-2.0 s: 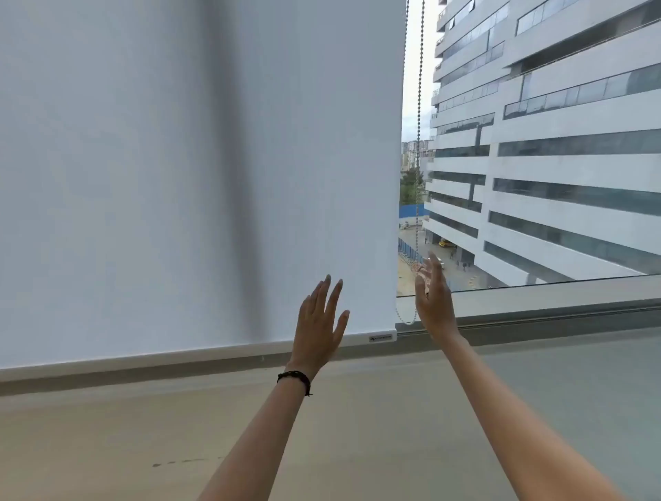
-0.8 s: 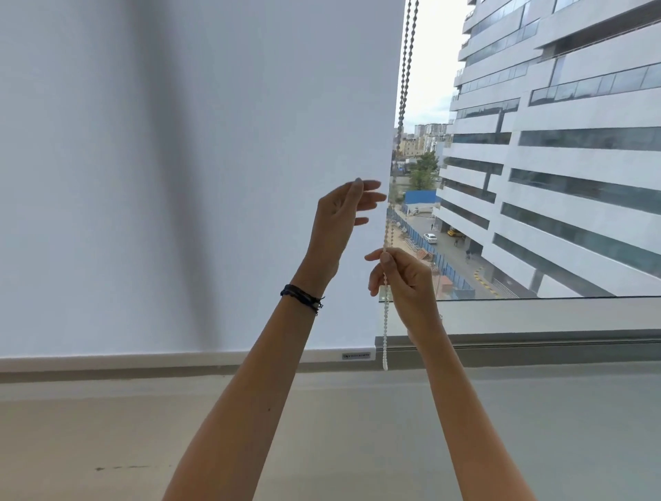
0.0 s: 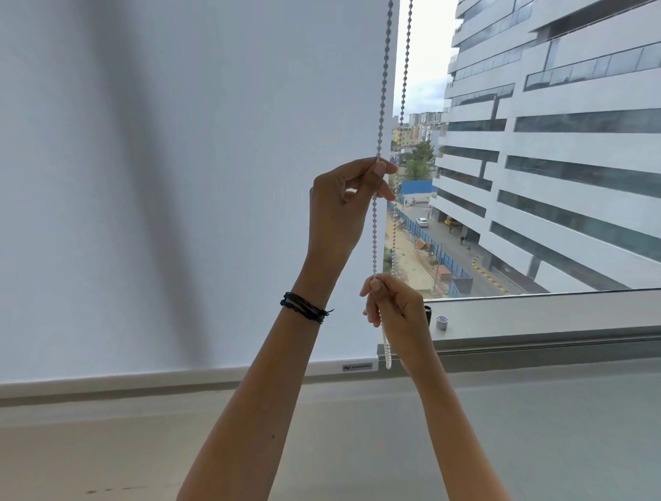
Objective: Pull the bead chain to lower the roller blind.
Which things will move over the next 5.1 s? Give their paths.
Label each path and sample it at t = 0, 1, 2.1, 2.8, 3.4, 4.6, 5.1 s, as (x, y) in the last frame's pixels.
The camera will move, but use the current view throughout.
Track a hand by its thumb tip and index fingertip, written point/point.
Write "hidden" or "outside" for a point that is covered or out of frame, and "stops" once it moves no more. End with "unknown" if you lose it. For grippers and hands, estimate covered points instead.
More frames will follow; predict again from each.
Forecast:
white bead chain: (376, 196) (373, 217) (368, 200) (398, 197) (407, 164) (384, 201) (380, 214)
white roller blind: (191, 188) (203, 199) (185, 190) (185, 190) (197, 185) (197, 167) (197, 163)
left hand: (375, 165)/(386, 170) (369, 248)/(382, 257) (358, 290)/(371, 301) (375, 298)/(387, 310) (387, 331)/(396, 346) (374, 144)/(389, 139) (376, 167)/(397, 174)
right hand: (373, 278)/(363, 293) (371, 345)/(362, 360) (382, 197)/(362, 189) (400, 88)/(377, 111) (397, 171)/(379, 191) (376, 246)/(360, 266) (374, 258)/(360, 278)

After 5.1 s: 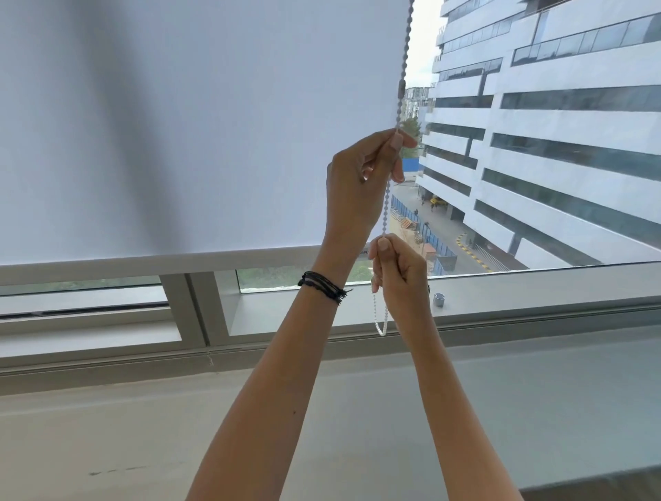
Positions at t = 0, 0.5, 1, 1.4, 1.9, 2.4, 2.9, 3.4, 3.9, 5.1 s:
white bead chain: (388, 191) (403, 174) (399, 184) (389, 187) (383, 161) (398, 136) (408, 166) (412, 166) (396, 164) (404, 135)
white roller blind: (196, 134) (200, 132) (207, 124) (173, 105) (173, 105) (173, 105) (181, 85) (179, 70) (172, 58) (179, 43)
left hand: (388, 141)/(410, 148) (393, 215)/(408, 223) (387, 269)/(400, 276) (378, 272)/(389, 279) (367, 273)/(381, 281) (374, 276)/(388, 284) (383, 309)/(392, 317) (379, 327)/(386, 333) (345, 168)/(360, 154) (390, 155)/(403, 172)
right hand: (381, 237)/(368, 258) (389, 288)/(378, 309) (384, 328)/(376, 345) (393, 302)/(387, 316) (391, 169)/(386, 159) (391, 137)/(376, 138) (402, 198)/(387, 202) (402, 234)/(386, 239) (391, 241)/(373, 246) (388, 270)/(375, 274)

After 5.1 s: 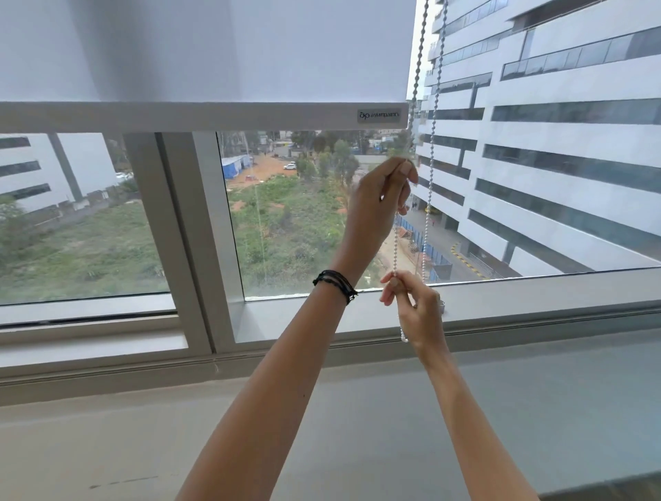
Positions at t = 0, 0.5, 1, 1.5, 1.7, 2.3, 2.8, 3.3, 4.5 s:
white bead chain: (409, 150) (401, 174) (398, 170) (387, 169) (387, 168) (403, 154) (397, 172) (396, 187) (416, 118)
white roller blind: (205, 66) (209, 35) (202, 17) (202, 17) (202, 17) (203, 6) hidden hidden outside
left hand: (397, 168)/(410, 184) (387, 248)/(396, 264) (382, 266)/(389, 282) (372, 265)/(379, 283) (368, 263)/(376, 281) (381, 280)/(389, 297) (371, 317)/(378, 334) (359, 357)/(367, 369) (422, 25)/(437, 20)
right hand: (394, 277)/(382, 280) (392, 338)/(381, 342) (394, 313)/(377, 311) (407, 149)/(383, 143) (389, 139)/(369, 137) (401, 164)/(387, 175) (388, 223)/(376, 236) (380, 276)/(371, 289) (396, 166)/(377, 166)

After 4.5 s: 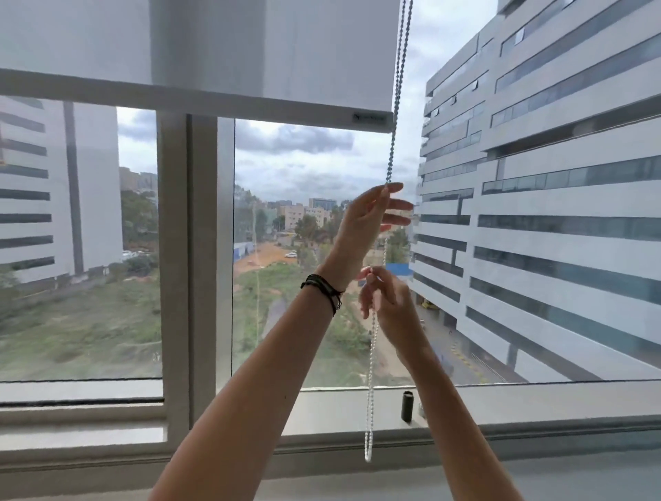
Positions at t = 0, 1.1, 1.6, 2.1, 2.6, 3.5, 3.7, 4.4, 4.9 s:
white bead chain: (384, 248) (369, 206) (372, 228) (369, 232) (362, 219) (362, 181) (366, 136) (373, 139) (368, 153)
white roller blind: (201, 57) (193, 5) (298, 12) outside outside outside outside outside outside
left hand: (384, 196)/(395, 191) (362, 276)/(374, 284) (361, 351)/(374, 363) (356, 360)/(368, 372) (349, 353)/(360, 368) (339, 201)/(347, 199) (360, 145)/(365, 148) (363, 143)/(375, 156) (359, 164)/(370, 178)
right hand: (371, 280)/(355, 280) (355, 357)/(346, 364) (355, 420)/(351, 432) (373, 379)/(360, 366) (361, 228)/(352, 217) (361, 210)/(349, 209) (363, 213)/(348, 211) (366, 220)/(350, 216) (358, 229)/(347, 235)

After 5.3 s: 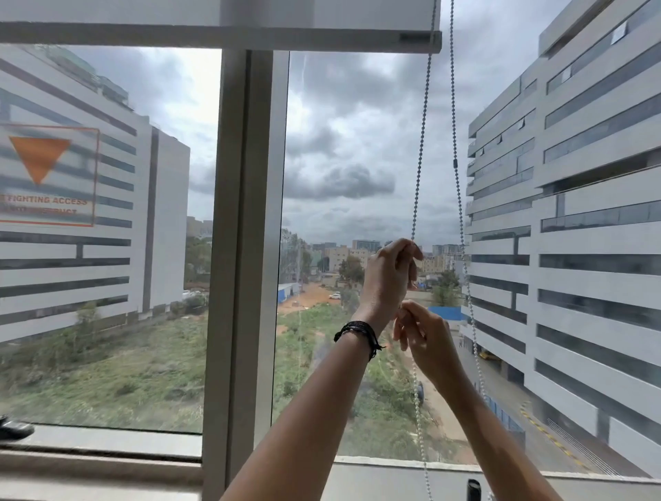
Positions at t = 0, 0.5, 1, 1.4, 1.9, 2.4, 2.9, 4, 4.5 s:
white bead chain: (413, 232) (408, 249) (406, 279) (404, 268) (408, 265) (406, 211) (424, 201) (440, 261) (434, 277)
white roller blind: (221, 24) (232, 16) hidden hidden hidden outside outside hidden hidden
left hand: (403, 247)/(416, 260) (396, 289)/(409, 303) (394, 325)/(408, 338) (392, 341)/(404, 355) (393, 333)/(400, 349) (389, 296)/(386, 303) (386, 221)/(399, 228) (439, 249)/(453, 252) (431, 292)/(447, 294)
right hand: (405, 312)/(394, 320) (396, 351)/(385, 357) (400, 392)/(386, 394) (395, 409)/(381, 409) (413, 292)/(397, 289) (417, 212)/(399, 219) (424, 231)/(409, 239) (439, 276)/(426, 293) (431, 318)/(414, 320)

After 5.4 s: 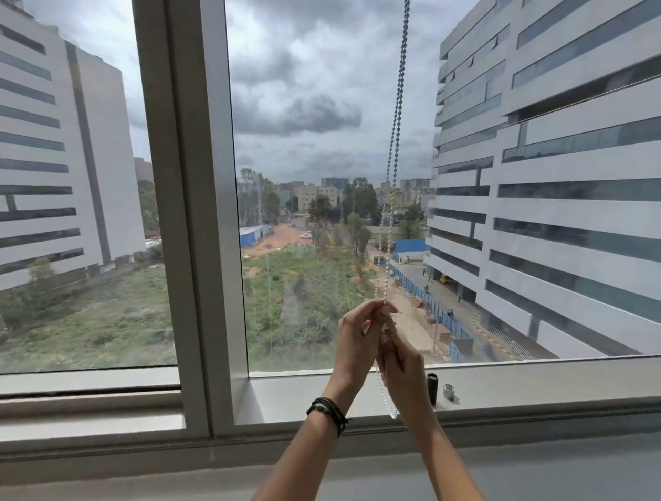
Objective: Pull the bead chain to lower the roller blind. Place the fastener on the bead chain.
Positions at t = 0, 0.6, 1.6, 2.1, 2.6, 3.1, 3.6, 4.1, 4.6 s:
white bead chain: (391, 212) (386, 241) (377, 266) (372, 276) (371, 286) (388, 295) (378, 297) (389, 305) (391, 301)
left hand: (386, 310)/(398, 312) (380, 329)/(390, 333) (364, 386)/(374, 392) (359, 395)/(367, 399) (357, 410)/(366, 417) (358, 443)/(366, 448) (357, 429)/(362, 429) (390, 426)/(387, 419) (396, 418)/(399, 405)
right hand: (383, 335)/(375, 314) (379, 380)/(370, 396) (372, 444)/(363, 454) (385, 381)/(372, 371) (364, 343)/(350, 351) (372, 384)/(358, 390) (396, 408)/(382, 407) (444, 434)/(434, 428) (428, 404)/(438, 394)

